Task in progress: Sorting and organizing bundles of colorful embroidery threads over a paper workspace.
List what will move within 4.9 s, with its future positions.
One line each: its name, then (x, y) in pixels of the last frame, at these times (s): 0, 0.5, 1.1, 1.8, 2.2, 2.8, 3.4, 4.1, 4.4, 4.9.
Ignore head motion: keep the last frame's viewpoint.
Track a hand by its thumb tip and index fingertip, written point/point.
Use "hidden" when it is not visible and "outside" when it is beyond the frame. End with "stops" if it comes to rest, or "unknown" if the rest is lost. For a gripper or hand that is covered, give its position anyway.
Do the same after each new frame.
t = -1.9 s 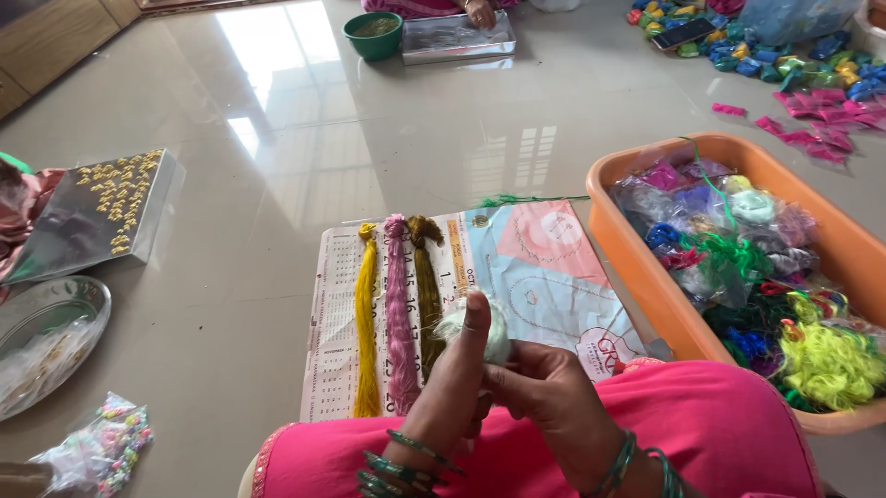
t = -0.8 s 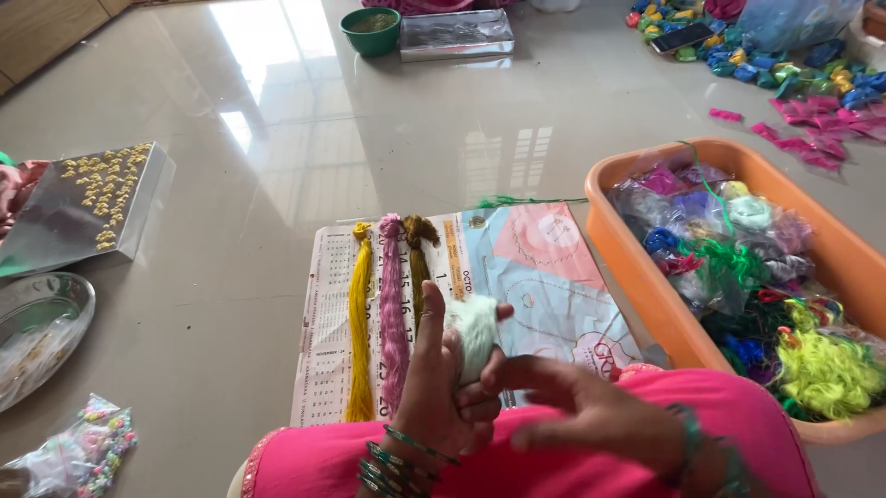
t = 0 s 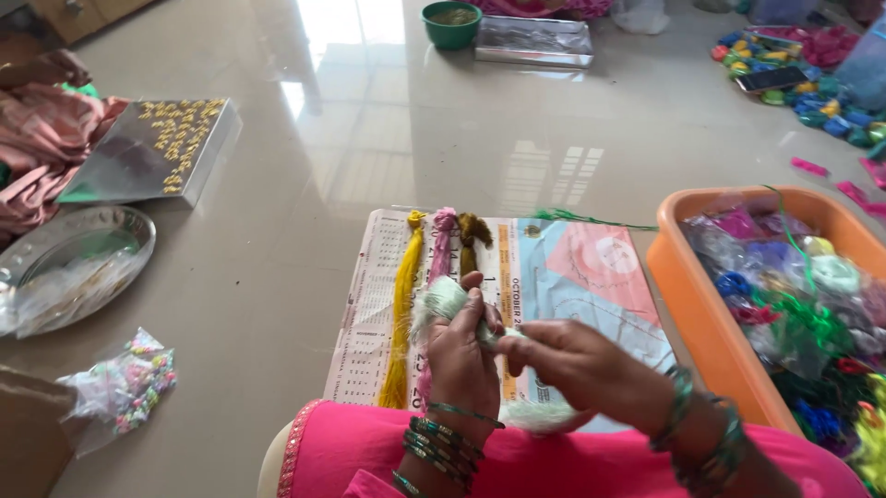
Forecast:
pale mint-green thread bundle: (491, 335) (559, 285) (580, 286) (539, 321) (538, 297) (580, 353) (565, 299) (545, 308) (508, 314) (503, 322)
left hand: (471, 294)/(477, 275) (464, 274)/(471, 275) (488, 289)/(491, 282) (531, 331)/(538, 269) (492, 289)/(491, 269) (589, 358)/(580, 266) (516, 349)/(491, 296) (539, 303)/(561, 311) (524, 287)/(552, 314) (507, 303)/(528, 307)
right hand: (513, 344)/(508, 373) (581, 271)/(587, 303) (589, 279)/(603, 312) (540, 309)/(542, 324) (537, 305)/(552, 307) (551, 327)/(572, 331) (568, 300)/(588, 306) (551, 300)/(565, 310) (530, 307)/(535, 310) (516, 352)/(523, 350)

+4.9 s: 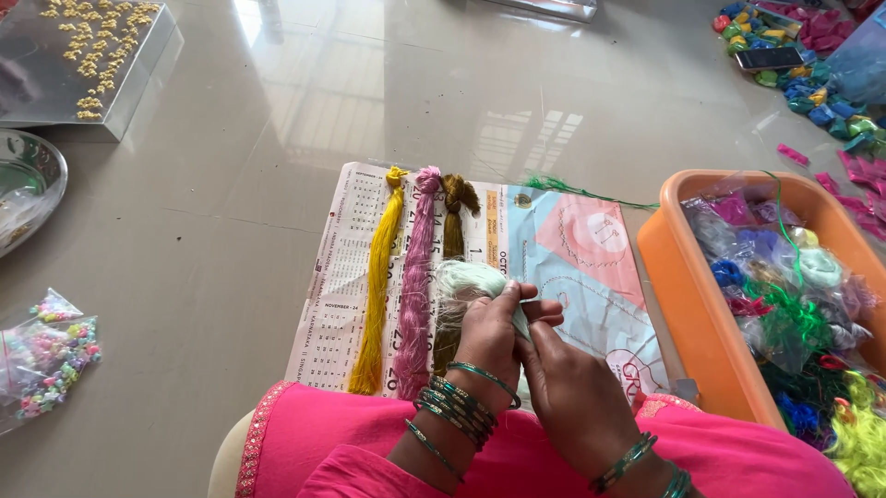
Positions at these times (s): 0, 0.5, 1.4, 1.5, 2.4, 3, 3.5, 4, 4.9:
pale mint-green thread bundle: (507, 307) (506, 306) (530, 298) (545, 297) (623, 337) (618, 337) (595, 334) (588, 327) (563, 314)
left hand: (510, 285)/(532, 291) (513, 285)/(529, 295) (558, 323)/(563, 323) (582, 323)/(575, 335) (590, 335)/(588, 354) (580, 335)/(589, 351) (578, 334)/(577, 345) (585, 343)/(565, 361) (544, 310)/(539, 327)
right hand: (524, 344)/(529, 341) (531, 357)/(524, 325) (552, 305)/(498, 311) (572, 299)/(515, 301) (671, 262)/(630, 263) (765, 260)/(671, 253) (764, 264)/(715, 249) (627, 327)/(604, 292) (636, 313)/(631, 298)

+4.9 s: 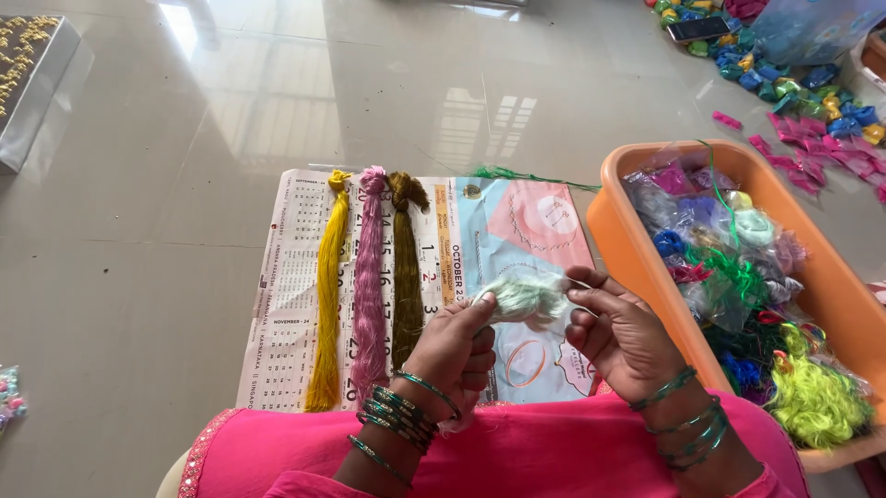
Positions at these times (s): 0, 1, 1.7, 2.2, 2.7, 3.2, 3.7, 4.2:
pale mint-green thread bundle: (509, 300) (483, 300) (496, 301) (491, 304) (501, 305) (455, 321) (447, 313) (469, 315)
left hand: (489, 299)/(486, 316) (479, 292)/(474, 306) (488, 293)/(475, 316) (471, 275)/(463, 340) (474, 277)/(502, 317) (422, 273)/(480, 302) (459, 278)/(495, 328) (471, 282)/(500, 345)
right hand: (579, 292)/(575, 277) (554, 320)/(553, 298) (568, 285)/(558, 273) (576, 273)/(562, 269) (568, 285)/(556, 268) (536, 312)/(522, 310) (488, 330)/(476, 351) (482, 327)/(473, 319)

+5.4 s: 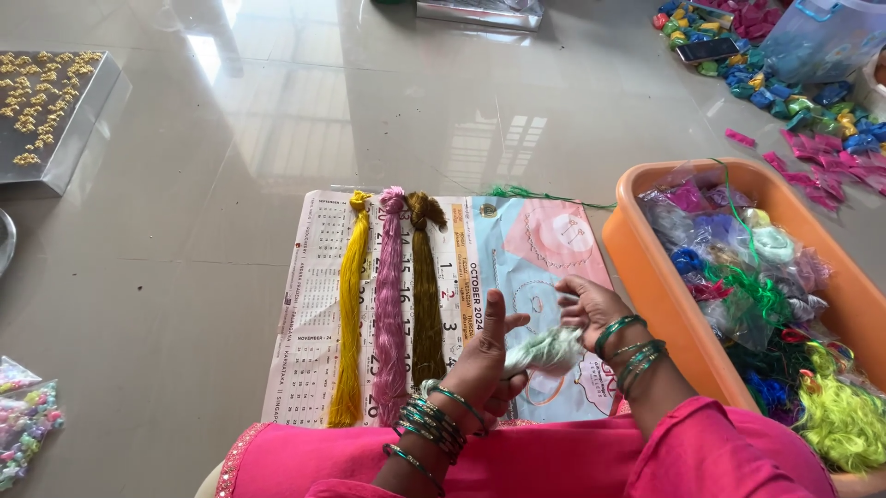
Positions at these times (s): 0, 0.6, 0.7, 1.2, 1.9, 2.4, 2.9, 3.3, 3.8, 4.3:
pale mint-green thread bundle: (533, 354) (501, 372) (490, 366) (502, 378) (509, 358) (490, 381) (527, 366) (508, 330) (508, 327) (511, 349)
left hand: (487, 290)/(531, 322) (473, 287)/(524, 329) (469, 285)/(516, 327) (489, 295)/(545, 350) (471, 284)/(545, 339) (499, 304)/(512, 347) (518, 288)/(556, 373) (472, 253)/(516, 306) (523, 341)/(493, 364) (523, 362)/(524, 363)
right hand: (559, 285)/(565, 289) (513, 331)/(490, 328) (521, 329)/(508, 333) (522, 268)/(463, 286) (536, 364)/(495, 335) (544, 358)/(524, 302) (550, 308)/(477, 343) (538, 327)/(501, 296) (543, 339)/(533, 357) (513, 369)/(469, 291)

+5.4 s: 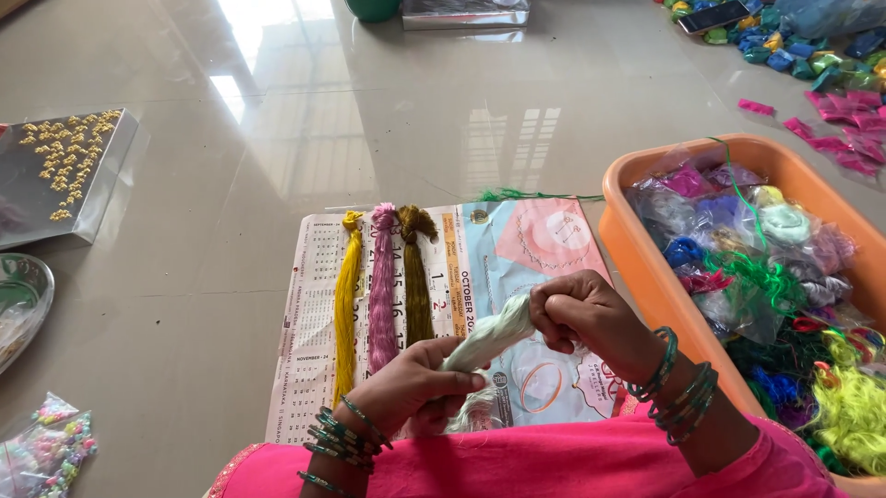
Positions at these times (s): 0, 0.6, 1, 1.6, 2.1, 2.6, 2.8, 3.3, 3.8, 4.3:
pale mint-green thread bundle: (478, 346) (478, 331) (479, 332) (419, 321) (444, 346) (488, 364) (469, 376) (458, 367) (493, 380) (475, 361)
left hand: (479, 381)/(485, 368) (461, 349)/(430, 278) (455, 355)/(459, 379) (384, 316)/(406, 324) (468, 343)/(469, 374) (475, 371)/(470, 405) (472, 405)/(466, 415) (456, 380)/(463, 397) (495, 392)/(494, 407) (474, 375)/(487, 393)
right hand: (550, 311)/(552, 334) (562, 295)/(564, 317) (556, 306)/(554, 330) (487, 380)/(502, 382) (543, 355)/(528, 328) (509, 381)/(467, 301) (521, 379)/(520, 406) (545, 380)/(524, 381) (493, 421)/(443, 327) (561, 344)/(528, 356)

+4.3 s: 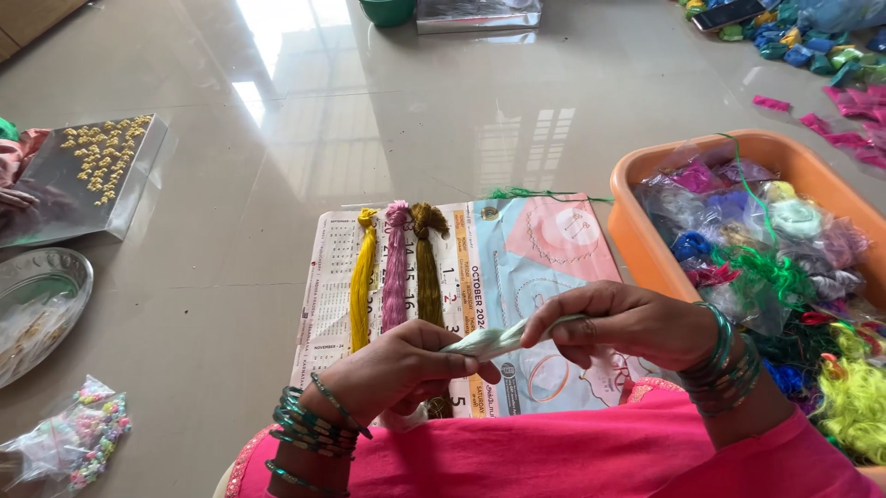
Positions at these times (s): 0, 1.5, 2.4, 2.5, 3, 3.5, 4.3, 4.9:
pale mint-green thread bundle: (478, 344) (416, 318) (439, 306) (424, 308) (428, 312) (437, 326) (442, 330) (445, 328)
left hand: (477, 358)/(490, 376) (391, 302)/(432, 303) (454, 328)/(463, 345) (439, 317)/(453, 333) (443, 321)/(462, 326) (460, 334)/(476, 340) (471, 336)/(484, 336) (470, 337)/(477, 339)
right hand: (560, 328)/(529, 340) (494, 412)/(484, 395) (496, 301)/(481, 281) (538, 263)/(526, 245) (476, 320)/(477, 301) (480, 326)/(482, 315) (477, 314)/(481, 303) (481, 319)/(477, 306)

